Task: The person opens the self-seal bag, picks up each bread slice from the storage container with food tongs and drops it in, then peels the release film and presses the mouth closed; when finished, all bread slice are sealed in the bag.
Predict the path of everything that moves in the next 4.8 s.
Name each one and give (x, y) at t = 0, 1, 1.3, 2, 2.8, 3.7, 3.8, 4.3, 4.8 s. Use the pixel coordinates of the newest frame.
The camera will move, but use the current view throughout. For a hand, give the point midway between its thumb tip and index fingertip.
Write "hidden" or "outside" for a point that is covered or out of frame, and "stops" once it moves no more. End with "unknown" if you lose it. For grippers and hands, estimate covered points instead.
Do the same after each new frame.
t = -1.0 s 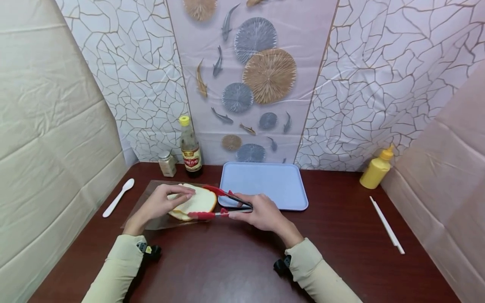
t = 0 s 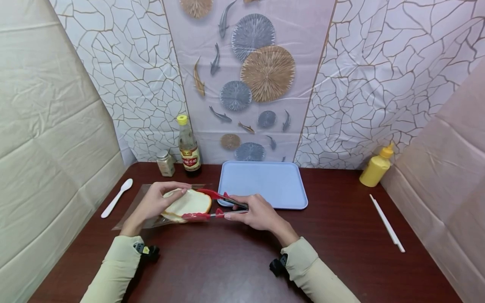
red-tipped metal tongs: (221, 206) (222, 204) (222, 207) (221, 204) (221, 201) (219, 202) (219, 203) (217, 202) (206, 200)
white bread slice: (190, 203) (192, 203) (192, 205) (191, 202) (190, 199) (191, 199) (191, 199) (190, 199) (181, 195)
right hand: (231, 204) (231, 205) (232, 206) (231, 204) (231, 201) (231, 204) (230, 204) (229, 203) (218, 202)

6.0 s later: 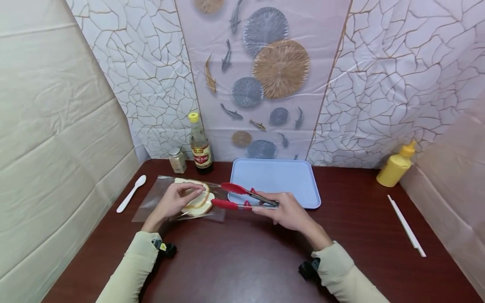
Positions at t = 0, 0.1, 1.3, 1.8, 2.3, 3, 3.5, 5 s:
red-tipped metal tongs: (249, 199) (268, 194) (359, 204) (349, 205) stops
left hand: (209, 190) (208, 190) (209, 191) (213, 177) (223, 180) (221, 185) (218, 182) (217, 177)
right hand: (258, 200) (278, 195) (366, 203) (343, 185) (247, 187) (221, 187) (220, 187) (222, 184)

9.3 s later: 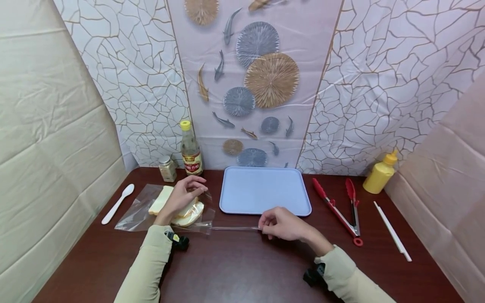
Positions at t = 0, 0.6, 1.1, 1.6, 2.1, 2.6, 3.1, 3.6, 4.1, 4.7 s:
clear self-seal bag: (167, 209) (166, 210) (168, 210) (174, 206) (192, 198) (198, 195) (221, 182) (229, 186) (237, 182) (235, 183)
white bread slice: (170, 201) (170, 201) (170, 201) (180, 201) (191, 193) (196, 192) (219, 185) (226, 193) (242, 188) (235, 189)
white bread slice: (188, 214) (188, 214) (188, 214) (190, 212) (204, 187) (210, 182) (225, 167) (228, 174) (236, 174) (228, 171)
thin clear release film strip: (235, 228) (256, 232) stops
left hand: (210, 184) (208, 181) (206, 181) (203, 178) (195, 161) (197, 159) (201, 155) (213, 165) (208, 161) (203, 150)
right hand: (266, 229) (292, 230) (296, 217) (258, 225) (222, 198) (234, 187) (255, 163) (259, 166) (275, 154) (273, 153)

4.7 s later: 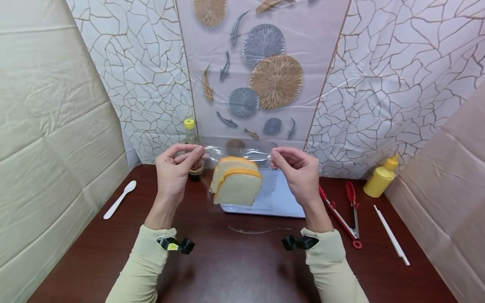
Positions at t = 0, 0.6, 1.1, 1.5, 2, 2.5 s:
clear self-seal bag: (238, 182) (244, 183) (244, 184) (245, 184) (242, 192) (239, 191)
white bread slice: (238, 188) (249, 196) (248, 204) (248, 199) (243, 207) (239, 206)
white bread slice: (231, 170) (242, 176) (241, 180) (241, 180) (237, 187) (234, 186)
left hand: (207, 149) (215, 154) (215, 153) (212, 155) (207, 160) (209, 161)
right hand: (276, 154) (286, 150) (286, 150) (290, 152) (291, 161) (278, 164)

